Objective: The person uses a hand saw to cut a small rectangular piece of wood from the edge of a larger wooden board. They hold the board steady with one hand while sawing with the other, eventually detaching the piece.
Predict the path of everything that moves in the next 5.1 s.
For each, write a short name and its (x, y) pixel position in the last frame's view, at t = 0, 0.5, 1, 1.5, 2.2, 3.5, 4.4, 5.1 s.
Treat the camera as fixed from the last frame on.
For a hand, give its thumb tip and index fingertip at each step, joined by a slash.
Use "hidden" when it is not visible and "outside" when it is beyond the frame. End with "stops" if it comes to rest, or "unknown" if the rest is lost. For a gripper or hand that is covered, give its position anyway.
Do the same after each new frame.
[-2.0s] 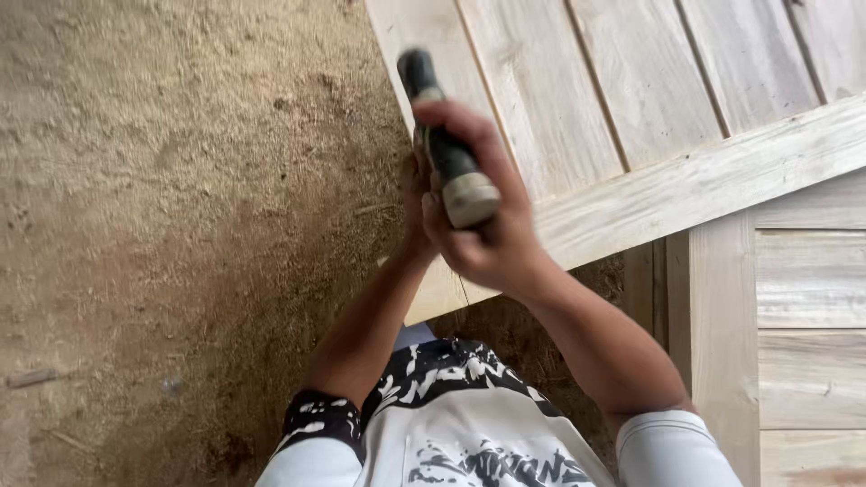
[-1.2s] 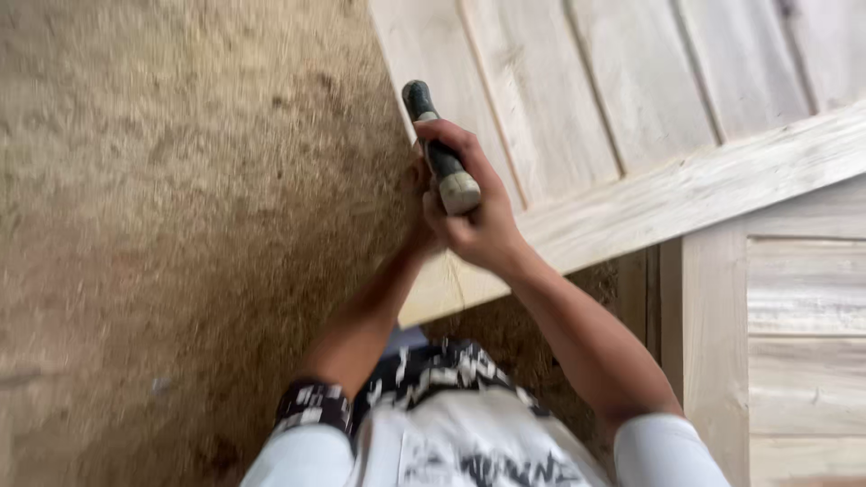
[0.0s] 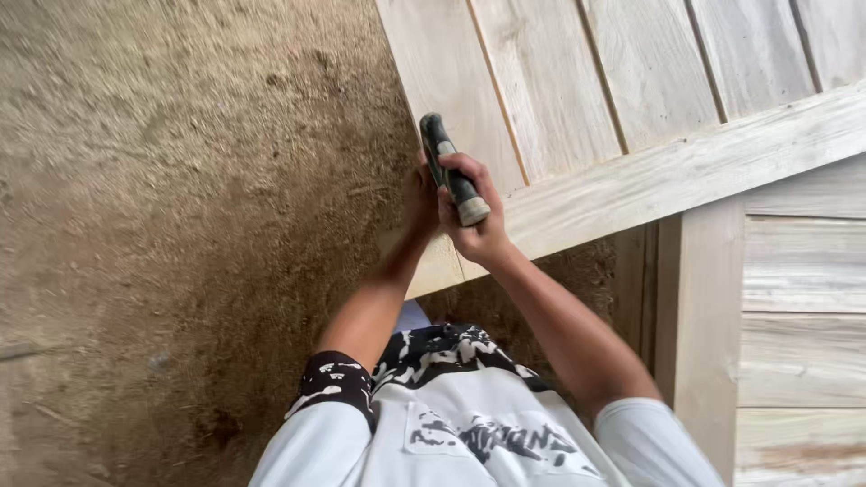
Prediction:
hand saw: (449, 173) (457, 199) (440, 192) (448, 191) (455, 195) (476, 132) (459, 178) (463, 100)
left hand: (453, 169)/(425, 139) (450, 162)/(431, 136) (431, 167)/(426, 158) (448, 169)/(422, 146) (461, 172)/(420, 138) (457, 166)/(439, 133) (451, 159)/(441, 143) (455, 147)/(422, 113)
right hand: (442, 196)/(446, 161) (448, 216)/(459, 175) (429, 212)/(429, 178) (438, 208)/(444, 175) (448, 230)/(450, 190) (470, 199)/(481, 148) (456, 210)/(458, 169) (449, 181)/(452, 122)

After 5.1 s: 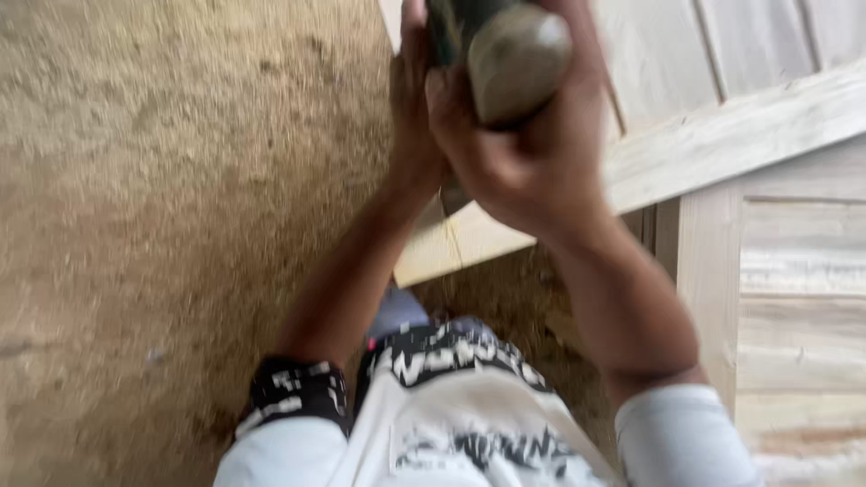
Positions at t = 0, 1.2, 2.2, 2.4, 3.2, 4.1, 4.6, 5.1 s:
hand saw: (467, 61) (463, 151) (468, 93) (449, 199) (513, 70) (441, 178) (450, 168) (455, 165)
left hand: (457, 117)/(423, 82) (466, 139)/(427, 97) (469, 133)/(430, 107) (423, 140)/(440, 149) (443, 63)/(464, 55) (427, 133)/(442, 133) (442, 136)/(428, 117) (428, 133)/(433, 134)
right hand: (456, 133)/(460, 70) (452, 175)/(458, 131) (467, 155)/(470, 98) (440, 210)/(438, 182) (494, 139)/(520, 50) (439, 199)/(435, 161) (444, 180)/(438, 140) (441, 187)/(440, 150)

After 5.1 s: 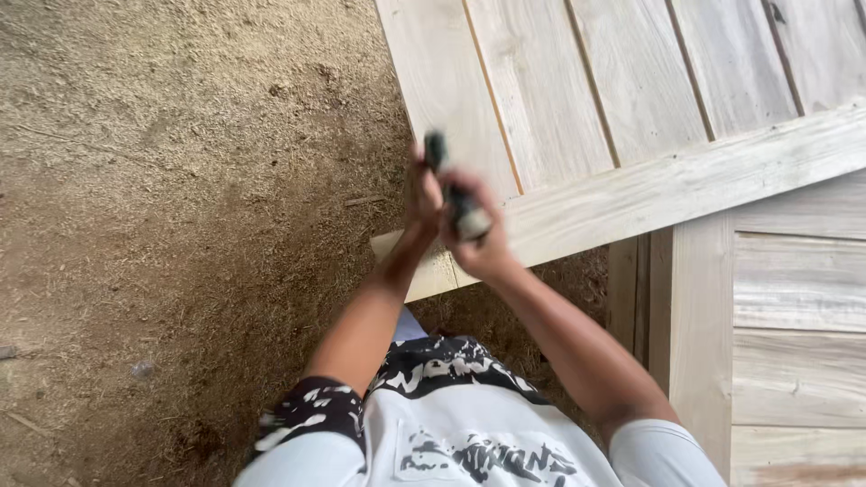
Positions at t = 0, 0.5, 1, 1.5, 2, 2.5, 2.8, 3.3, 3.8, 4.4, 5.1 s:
hand saw: (451, 192) (461, 184) (486, 120) (498, 89) (466, 170) (442, 189) (450, 197) (474, 215) (516, 256) (457, 253) (466, 333)
left hand: (426, 160)/(431, 161) (434, 161)/(429, 150) (452, 143)/(431, 112) (437, 151)/(435, 141) (426, 158)/(440, 166) (435, 168)/(429, 150) (426, 168)/(427, 156) (426, 168)/(443, 162) (459, 216)/(452, 179) (435, 186)/(446, 194) (403, 232)/(395, 243)
right hand: (435, 213)/(435, 177) (448, 214)/(447, 169) (468, 194)/(480, 123) (467, 187)/(469, 121) (451, 224)/(454, 167) (441, 218)/(435, 170) (436, 229)/(435, 186) (470, 272)/(473, 222) (509, 353)/(522, 309) (453, 298)/(469, 236) (490, 419)/(508, 366)

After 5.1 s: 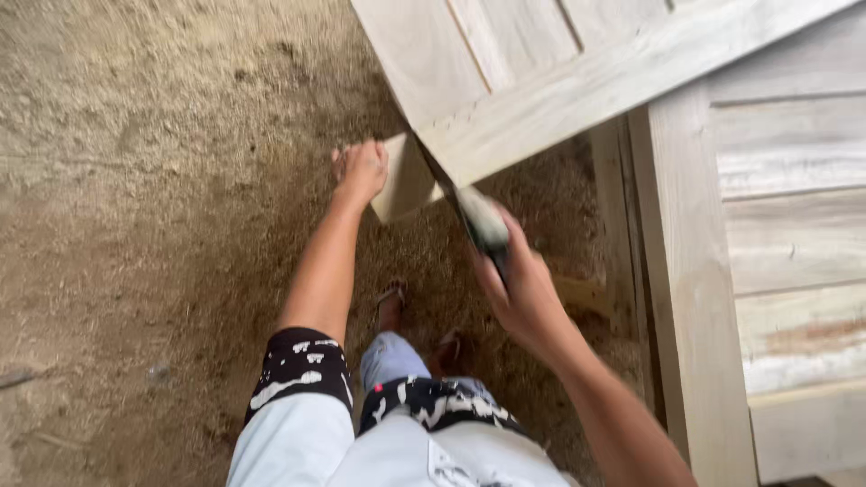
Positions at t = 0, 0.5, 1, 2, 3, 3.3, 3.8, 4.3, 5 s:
hand saw: (449, 187) (489, 251) (463, 213) (440, 145) (452, 180) (493, 242) (479, 214) (464, 164) (506, 270)
left hand: (381, 143)/(376, 160) (381, 123)/(376, 154) (376, 129)/(369, 155) (379, 124)/(371, 150) (371, 126)/(365, 153) (367, 123)/(362, 148) (369, 124)/(362, 150) (376, 131)/(369, 148) (373, 124)/(366, 148)
right hand: (485, 265)/(496, 214) (538, 362)/(544, 296) (484, 296)/(494, 240) (453, 224)/(463, 172) (467, 268)/(481, 212) (515, 347)/(524, 279) (490, 319)/(506, 257) (467, 265)/(486, 207) (521, 374)/(542, 302)

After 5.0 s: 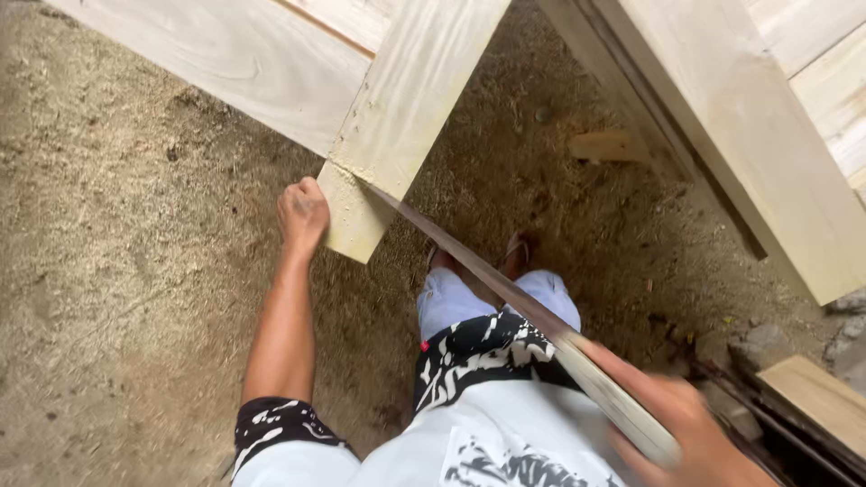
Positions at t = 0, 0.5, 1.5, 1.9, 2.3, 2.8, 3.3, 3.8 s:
hand saw: (507, 291) (466, 253) (374, 184) (406, 217) (514, 282) (391, 210) (498, 278) (526, 292)
right hand: (583, 391)/(562, 316) (540, 344)/(516, 279) (419, 252)/(404, 196) (471, 297)/(448, 242) (605, 405)/(585, 334) (420, 265)/(411, 205) (616, 392)/(591, 334) (640, 420)/(610, 346)

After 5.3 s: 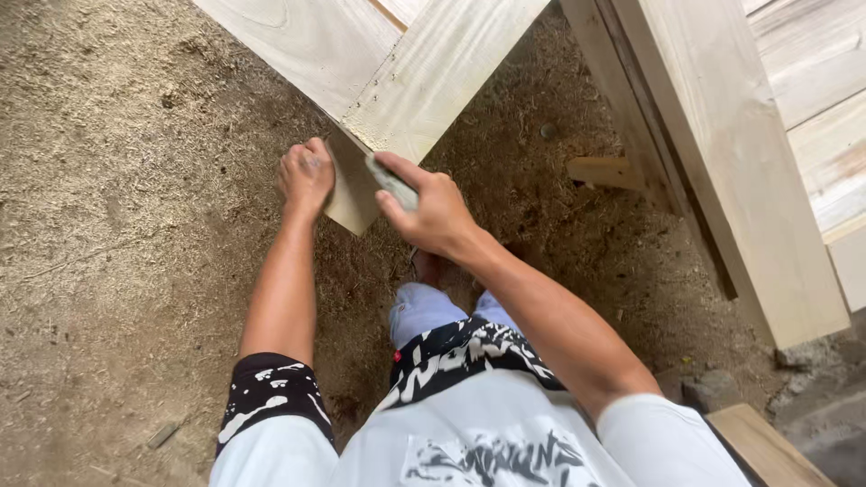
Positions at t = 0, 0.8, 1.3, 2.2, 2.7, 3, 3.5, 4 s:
hand saw: (368, 153) (479, 254) (369, 164) (344, 147) (495, 266) (379, 179) (414, 191) (510, 258)
right hand: (388, 207)/(380, 161) (544, 367)/(533, 306) (386, 197)/(377, 152) (344, 171)/(345, 134) (586, 387)/(574, 328) (397, 214)/(387, 171) (464, 259)/(451, 219) (610, 372)/(588, 318)

